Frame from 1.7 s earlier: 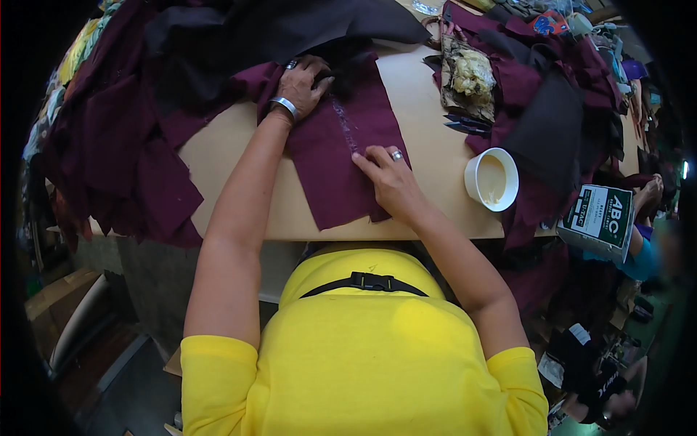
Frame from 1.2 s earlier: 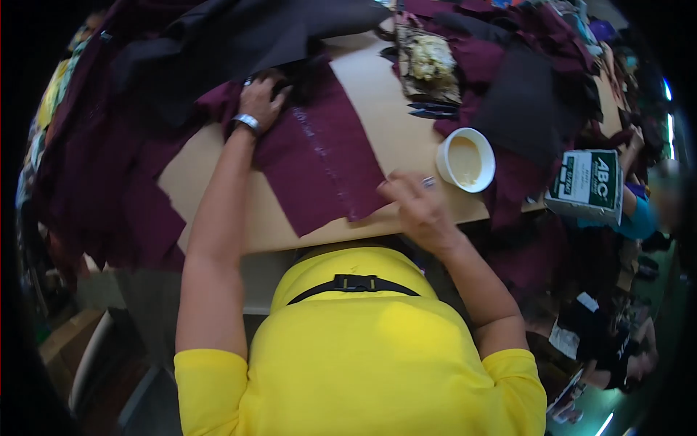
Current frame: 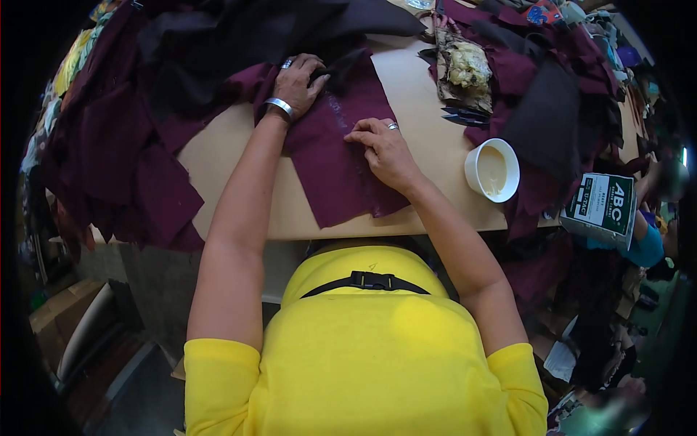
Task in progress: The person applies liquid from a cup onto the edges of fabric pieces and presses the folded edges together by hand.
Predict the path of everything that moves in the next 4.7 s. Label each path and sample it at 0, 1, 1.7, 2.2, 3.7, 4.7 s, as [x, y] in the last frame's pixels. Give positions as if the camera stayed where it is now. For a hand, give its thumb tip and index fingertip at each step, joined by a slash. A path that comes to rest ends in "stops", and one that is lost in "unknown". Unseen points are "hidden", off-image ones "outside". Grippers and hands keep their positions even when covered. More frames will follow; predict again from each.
maroon and black sewn fabric piece: [321, 65] [327, 61] [318, 61] [291, 59] [312, 61] [298, 58]
right hand: [365, 149]/[350, 141] [489, 203]/[497, 178] [488, 208]/[494, 189] [347, 106]/[325, 99] [387, 208]/[366, 203] [397, 216]/[381, 209]

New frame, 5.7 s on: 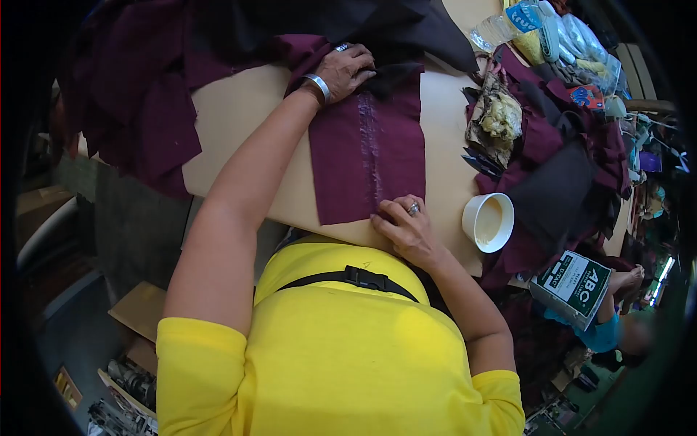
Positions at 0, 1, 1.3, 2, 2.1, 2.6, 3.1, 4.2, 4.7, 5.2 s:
maroon and black sewn fabric piece: [348, 49] [358, 39] [331, 43] [319, 35] [324, 31] [336, 32] [338, 113] [257, 16] [240, 41] [218, 56]
left hand: [371, 74]/[370, 67] [369, 74]/[368, 67] [347, 83]/[354, 77] [343, 71]/[325, 36] [342, 72]/[328, 34] [319, 61]/[322, 40] [329, 122]/[331, 118] unknown
right hand: [385, 224]/[374, 213] [416, 193]/[399, 179] [508, 127]/[516, 108] [499, 120]/[510, 119] [500, 121]/[512, 116] [503, 122]/[511, 114] [493, 68]/[520, 47] [469, 50]/[480, 36] [397, 146]/[392, 120] [394, 74]/[396, 40]

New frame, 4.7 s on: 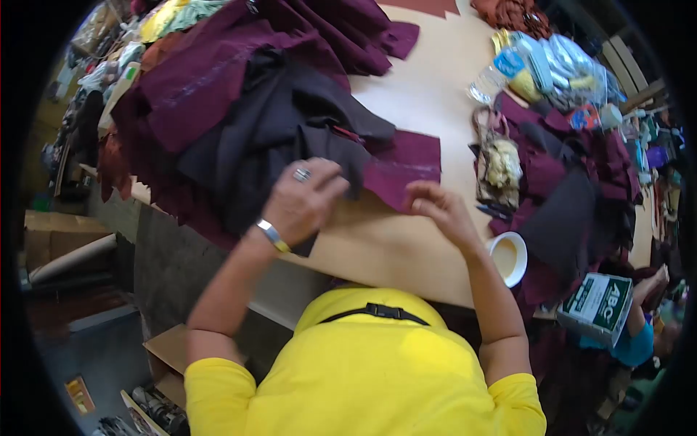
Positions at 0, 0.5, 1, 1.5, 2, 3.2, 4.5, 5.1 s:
maroon and black sewn fabric piece: [289, 131] [267, 134] [285, 138] [294, 138] [302, 138] [303, 144] [308, 155] [307, 156]
left hand: [328, 200]/[343, 182] [335, 179]/[338, 160] [362, 188]/[361, 167] [341, 180]/[343, 172] [330, 195]/[345, 185] [295, 172]/[296, 148] [399, 220]/[401, 212] [404, 222]/[408, 217]
right hand: [414, 206]/[409, 186] [409, 143]/[407, 114] [418, 161]/[428, 127] [411, 155]/[407, 117] [415, 156]/[421, 126] [426, 188]/[426, 161] [431, 191]/[431, 168] [431, 191]/[427, 170]

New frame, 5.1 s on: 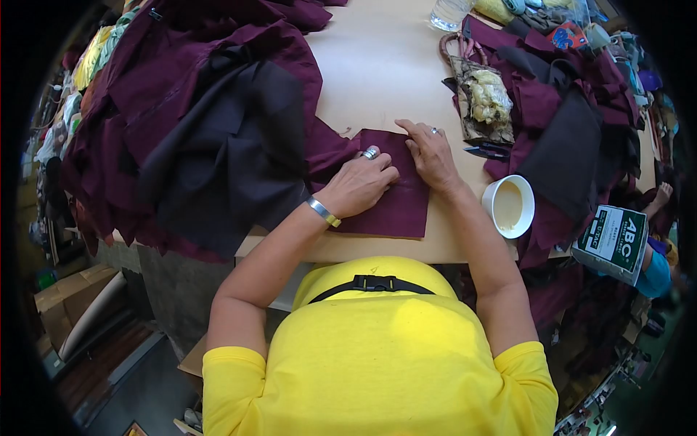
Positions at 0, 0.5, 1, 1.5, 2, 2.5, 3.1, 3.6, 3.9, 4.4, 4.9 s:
maroon and black sewn fabric piece: [253, 147] [252, 147] [253, 147] [252, 147] [248, 147] [248, 146] [247, 147] [248, 145] [248, 144] [240, 126] [247, 136]
left hand: [385, 186]/[388, 180] [400, 183]/[406, 181] [400, 188]/[415, 186] [372, 186]/[375, 183] [359, 180]/[358, 177] [341, 181]/[349, 174] [318, 176]/[324, 172] [312, 177]/[316, 173] [308, 181]/[314, 174] [284, 141]/[291, 137] [290, 189]/[291, 172]
right hand: [409, 143]/[399, 121] [409, 143]/[396, 122] [409, 143]/[395, 124] [411, 143]/[396, 123] [410, 143]/[396, 121] [411, 143]/[396, 122] [411, 142]/[395, 121] [412, 143]/[397, 122] [411, 142]/[396, 122] [394, 124]/[384, 104] [397, 129]/[389, 109]

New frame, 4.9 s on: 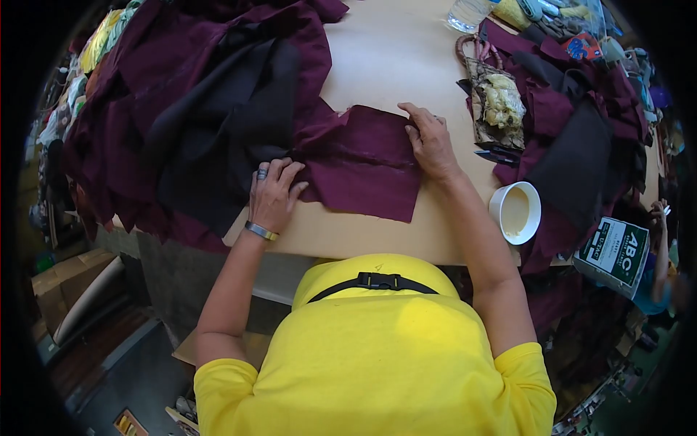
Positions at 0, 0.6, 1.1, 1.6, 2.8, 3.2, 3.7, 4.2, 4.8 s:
left hand: [297, 181]/[299, 165] [299, 183]/[303, 169] [393, 187]/[400, 172] [391, 188]/[408, 177] [391, 202]/[410, 187] [391, 206]/[414, 190] [400, 213]/[422, 201] [406, 213]/[429, 198] [384, 190]/[401, 172]
right hand: [409, 128]/[402, 106] [405, 139]/[399, 113] [412, 147]/[408, 114] [415, 147]/[408, 117] [417, 141]/[410, 114] [417, 142]/[411, 115] [421, 141]/[417, 114] [421, 142]/[415, 116] [411, 137]/[401, 111]

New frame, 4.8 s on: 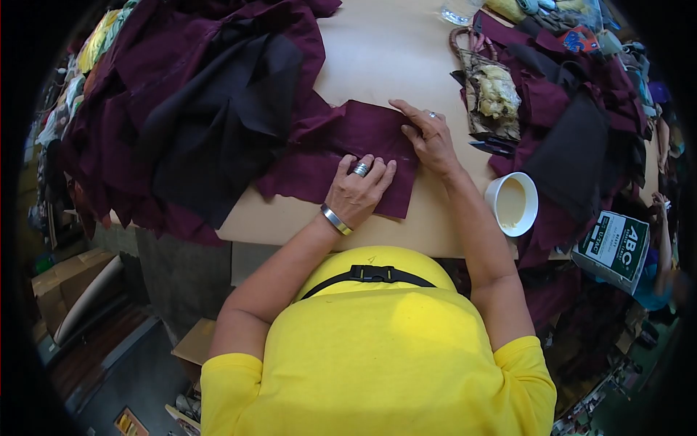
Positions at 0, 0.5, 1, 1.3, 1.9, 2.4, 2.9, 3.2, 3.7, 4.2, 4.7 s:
left hand: [376, 181]/[393, 162] [377, 182]/[393, 162] [365, 178]/[374, 159] [364, 181]/[379, 159] [360, 176]/[365, 154] [360, 178]/[370, 155] [343, 178]/[353, 154] [340, 179]/[352, 151] [345, 180]/[376, 157] [333, 174]/[341, 151] [332, 177]/[360, 154]
right hand: [404, 128]/[393, 101] [404, 129]/[393, 101] [393, 125]/[376, 90] [392, 123]/[377, 94] [383, 118]/[364, 86] [382, 154]/[368, 95] [369, 124]/[349, 84] [369, 119]/[348, 85] [369, 118]/[347, 86] [363, 116]/[343, 78] [361, 125]/[343, 80]

